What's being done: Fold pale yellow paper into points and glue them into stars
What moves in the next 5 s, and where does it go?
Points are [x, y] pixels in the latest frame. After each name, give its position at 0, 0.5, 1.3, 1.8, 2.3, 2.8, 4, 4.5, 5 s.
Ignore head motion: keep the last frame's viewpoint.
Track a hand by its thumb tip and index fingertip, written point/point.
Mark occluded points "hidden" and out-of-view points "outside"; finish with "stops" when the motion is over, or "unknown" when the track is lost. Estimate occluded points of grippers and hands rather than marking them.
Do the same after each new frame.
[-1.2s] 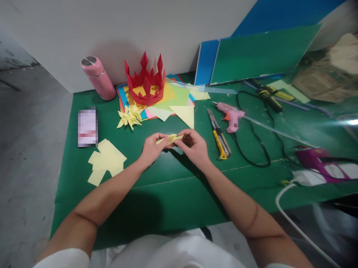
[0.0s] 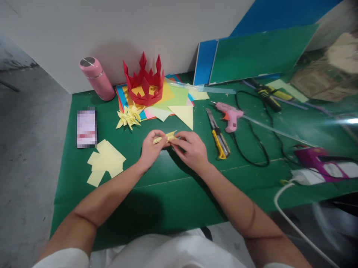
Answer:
folded pale yellow paper piece: [167, 137] [167, 137] [164, 137] [166, 138] [163, 139] [164, 138] [175, 136] [171, 141] [170, 143]
left hand: [168, 136]/[163, 136] [169, 138]/[165, 133] [168, 137]/[167, 132] [168, 139]/[169, 134] [165, 138]/[167, 133] [165, 139]/[167, 135] [170, 139]/[176, 137] [170, 141]/[173, 135] [170, 140]/[169, 138]

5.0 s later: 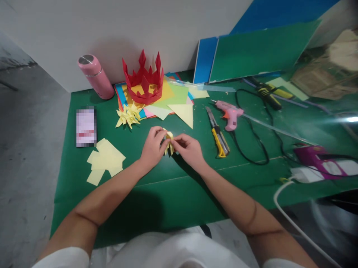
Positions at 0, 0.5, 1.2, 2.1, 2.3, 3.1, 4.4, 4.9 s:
right hand: [170, 141]/[172, 143] [169, 141]/[171, 143] [171, 140]/[172, 141] [171, 141]/[172, 141] [170, 143]/[169, 142] [171, 141]/[170, 138] [178, 139]/[173, 138] [175, 141]/[170, 139]

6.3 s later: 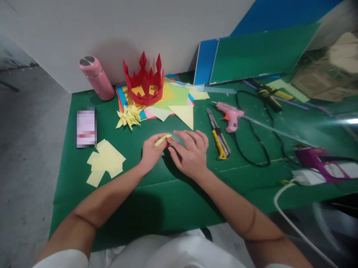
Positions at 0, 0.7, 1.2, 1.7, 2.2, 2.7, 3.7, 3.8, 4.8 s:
right hand: [171, 147]/[168, 140] [178, 142]/[171, 138] [171, 142]/[171, 141] [169, 143]/[170, 143] [172, 142]/[172, 143] stops

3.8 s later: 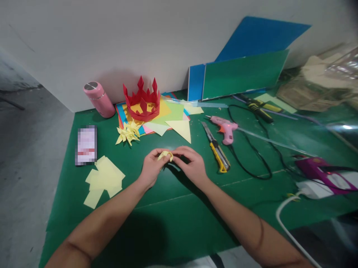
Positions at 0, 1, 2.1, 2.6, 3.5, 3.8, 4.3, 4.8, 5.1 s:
left hand: [172, 155]/[167, 153] [173, 155]/[167, 152] [171, 154]/[168, 153] [170, 158]/[169, 155] [170, 158]/[173, 154] [170, 159]/[176, 153] [169, 158]/[173, 149] stops
right hand: [172, 156]/[170, 154] [171, 156]/[170, 153] [171, 159]/[173, 155] [175, 159]/[169, 158] [174, 155]/[177, 156] [176, 155]/[179, 160] [175, 156]/[175, 156] stops

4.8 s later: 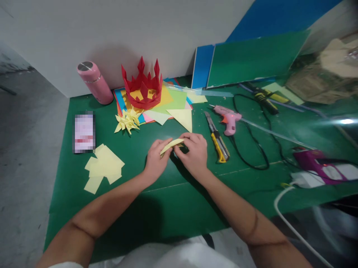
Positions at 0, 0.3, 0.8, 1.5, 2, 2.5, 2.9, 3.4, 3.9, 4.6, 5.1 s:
left hand: [170, 148]/[174, 139] [170, 148]/[175, 140] [170, 147]/[173, 138] [170, 145]/[171, 140] [171, 144]/[168, 142] [169, 147]/[167, 144] [169, 147]/[168, 144] [172, 146]/[167, 142] [173, 145]/[169, 141] stops
right hand: [176, 144]/[177, 144] [176, 144]/[176, 144] [175, 145]/[174, 147] [176, 148]/[170, 143] [170, 147]/[171, 146] [170, 149]/[170, 147] [170, 149]/[169, 147] [172, 147]/[169, 146] [173, 145]/[171, 145] stops

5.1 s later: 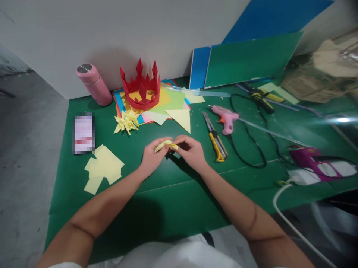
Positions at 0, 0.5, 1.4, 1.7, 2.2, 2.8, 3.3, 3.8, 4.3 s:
left hand: [172, 145]/[171, 140] [172, 148]/[168, 144] [169, 147]/[169, 145] [169, 148]/[171, 146] [174, 148]/[174, 144] [174, 148]/[168, 141] [173, 147]/[163, 142] [171, 147]/[166, 143] [170, 145]/[159, 136]

